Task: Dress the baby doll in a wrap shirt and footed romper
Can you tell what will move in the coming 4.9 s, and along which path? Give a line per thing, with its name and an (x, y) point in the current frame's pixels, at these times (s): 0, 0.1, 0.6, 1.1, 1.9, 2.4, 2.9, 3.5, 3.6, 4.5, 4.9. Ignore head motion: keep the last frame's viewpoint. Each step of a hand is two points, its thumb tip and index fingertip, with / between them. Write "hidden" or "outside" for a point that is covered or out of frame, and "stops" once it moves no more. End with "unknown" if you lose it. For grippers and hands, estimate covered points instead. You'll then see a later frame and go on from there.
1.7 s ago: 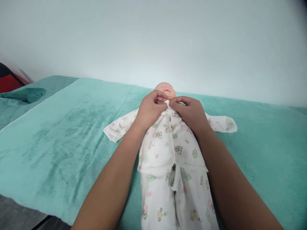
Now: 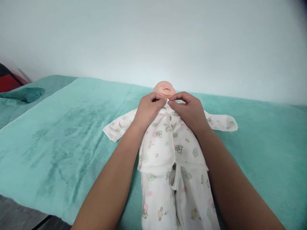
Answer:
left hand: (166, 101)/(166, 103) (167, 101)/(166, 103) (165, 100)/(166, 103) (166, 99)/(166, 103) (164, 99)/(164, 104) (163, 101)/(170, 102) (161, 104)/(172, 100) (161, 103)/(172, 100) (161, 104)/(173, 100) (161, 103)/(173, 100) (160, 103)/(169, 102)

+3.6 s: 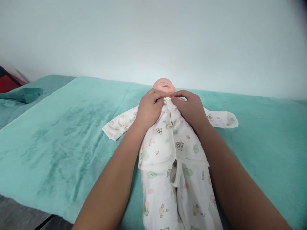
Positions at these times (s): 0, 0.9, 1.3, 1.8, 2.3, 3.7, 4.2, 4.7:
left hand: (160, 101)/(173, 97) (160, 101)/(172, 97) (160, 100)/(169, 99) (159, 99)/(168, 95) (164, 128)/(167, 127) (171, 131)/(170, 135) (173, 135)/(170, 137) (166, 134)/(168, 136)
right hand: (174, 99)/(170, 99) (172, 101)/(169, 101) (168, 98)/(169, 99) (179, 96)/(176, 94) (177, 139)/(181, 134) (173, 138)/(174, 132) (171, 143)/(172, 136) (175, 140)/(170, 136)

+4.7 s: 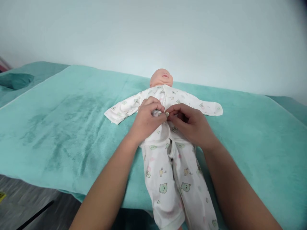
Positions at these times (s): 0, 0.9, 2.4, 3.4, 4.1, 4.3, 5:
white printed baby shirt: (167, 115) (166, 114) (166, 113) (162, 117) (171, 119) stops
white printed baby pants: (175, 180) (175, 180) (175, 180) (175, 180) (174, 166) (176, 172) (178, 182)
left hand: (163, 115)/(165, 116) (129, 119)/(133, 109) (96, 120)/(103, 109) (92, 119)/(98, 114) outside/(167, 216) outside/(164, 213) outside/(155, 229)
right hand: (171, 118)/(167, 115) (190, 133)/(188, 133) (231, 112)/(234, 107) (166, 93)/(158, 92) outside/(178, 224) outside outside

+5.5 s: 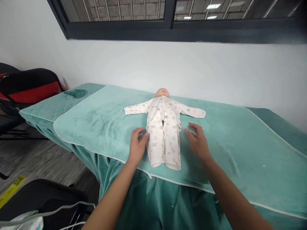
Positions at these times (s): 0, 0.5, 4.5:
white printed baby shirt: (163, 110) (163, 103) (161, 103)
white printed baby pants: (164, 144) (162, 133) (161, 138)
left hand: (147, 132)/(145, 129) (158, 113)/(155, 108) (147, 113)/(150, 110)
right hand: (186, 128)/(189, 123) (176, 113)/(177, 110) (229, 120)/(230, 120)

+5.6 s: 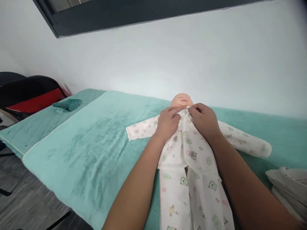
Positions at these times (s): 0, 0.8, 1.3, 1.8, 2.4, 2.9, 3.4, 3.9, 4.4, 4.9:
left hand: (177, 115)/(187, 110) (190, 121)/(193, 120) (187, 124)/(190, 122) (189, 123)/(190, 123) (189, 121)/(190, 122) (190, 118)/(192, 123) (187, 118)/(190, 123) (190, 139)/(190, 137) (188, 138)/(188, 139) (192, 138)/(186, 137)
right hand: (191, 110)/(190, 114) (198, 123)/(191, 115) (193, 121)/(192, 120) (194, 122)/(195, 122) (195, 122)/(195, 121) (195, 123)/(193, 122) (198, 126)/(195, 128) (192, 123)/(193, 129) (193, 136)/(193, 138) (191, 134)/(193, 136)

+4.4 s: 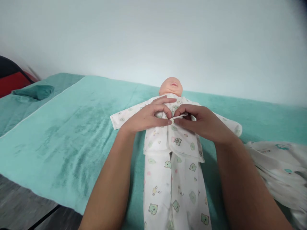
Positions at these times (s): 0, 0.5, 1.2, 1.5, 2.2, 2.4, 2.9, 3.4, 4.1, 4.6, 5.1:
baby doll: (171, 87) (171, 87) (171, 87) (171, 87) (171, 87) (171, 87) (169, 89) (198, 85) (162, 87) stops
white printed baby shirt: (171, 127) (172, 126) (163, 125) (162, 126) (141, 123) (141, 132) (142, 130) (150, 126) (193, 136) (201, 131) (201, 130)
left hand: (171, 123)/(171, 123) (176, 122)/(170, 122) (164, 100)/(161, 102) (160, 105)/(159, 104) (122, 108)/(127, 99) (135, 104)/(142, 95) (138, 107)/(141, 109) (131, 108)/(137, 102) (129, 102)/(135, 97) (137, 105)/(144, 99) (161, 103)/(158, 96)
right hand: (176, 120)/(176, 123) (175, 119)/(177, 120) (194, 96)/(195, 113) (184, 110)/(186, 101) (234, 112)/(233, 103) (193, 106)/(190, 96) (144, 115)/(145, 113) (168, 98)/(166, 92) (186, 103)/(182, 95) (208, 118)/(200, 107) (211, 113)/(209, 108)

